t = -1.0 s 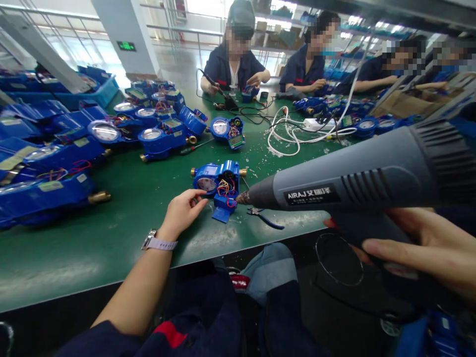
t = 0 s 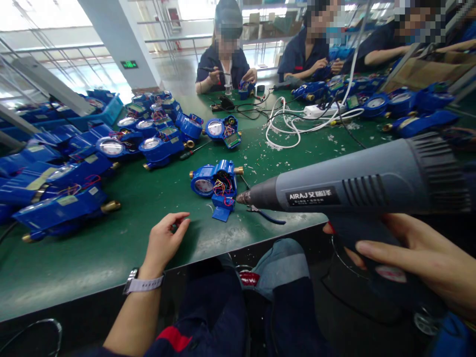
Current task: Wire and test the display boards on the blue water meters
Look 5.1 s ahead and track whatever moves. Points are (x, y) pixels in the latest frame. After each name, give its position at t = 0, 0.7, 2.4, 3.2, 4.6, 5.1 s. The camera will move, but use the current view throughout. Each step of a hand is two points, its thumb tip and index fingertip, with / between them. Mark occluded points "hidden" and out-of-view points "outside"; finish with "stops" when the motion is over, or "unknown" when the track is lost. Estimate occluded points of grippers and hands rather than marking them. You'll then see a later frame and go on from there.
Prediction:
grey heat gun: (353, 188) hidden hidden (340, 170) stops
left hand: (187, 222)/(188, 217) (188, 222)/(188, 219) (223, 203)/(224, 203) (223, 199)/(221, 203) stops

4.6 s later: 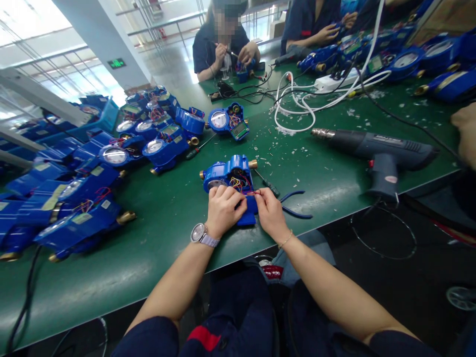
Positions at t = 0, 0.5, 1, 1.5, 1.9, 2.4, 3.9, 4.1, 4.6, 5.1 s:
blue-handled cutting pliers: (292, 203) (292, 203) (292, 203) (292, 203) (292, 203) (292, 203) (292, 203) (282, 205) (290, 195) (284, 204)
left hand: (245, 197)/(243, 202) (243, 198)/(241, 202) (244, 198)/(241, 203) (243, 200)/(240, 204) (245, 199)/(241, 204) (243, 199)/(241, 201) (242, 214)/(240, 204) (245, 211)/(241, 205) (247, 209)/(243, 205) (248, 207)/(243, 205)
right hand: (256, 194)/(253, 197) (248, 204)/(250, 198) (252, 198)/(254, 200) (246, 205)/(248, 198) (251, 200)/(252, 200) (257, 195)/(256, 198) (284, 208)/(286, 190) (288, 210)/(286, 196) (292, 204)/(298, 186) (288, 211)/(285, 200)

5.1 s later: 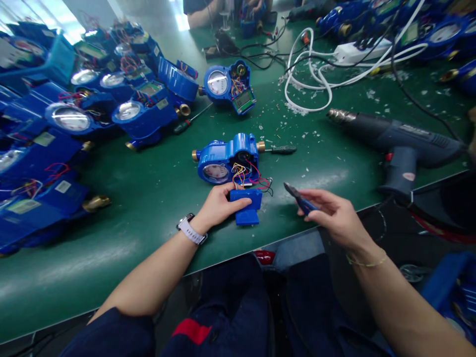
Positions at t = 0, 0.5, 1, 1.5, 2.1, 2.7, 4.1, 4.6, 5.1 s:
blue-handled cutting pliers: (300, 201) (274, 203) (273, 206) (270, 207) (272, 208) (272, 207) (279, 214) (274, 210) (246, 205)
right hand: (301, 208)/(296, 193) (280, 209)/(278, 194) (275, 208)/(273, 195) (277, 207)/(273, 195) (278, 206)/(274, 195) (280, 206)/(275, 192) (286, 215)/(279, 203) (278, 209)/(273, 195) (270, 197)/(262, 189)

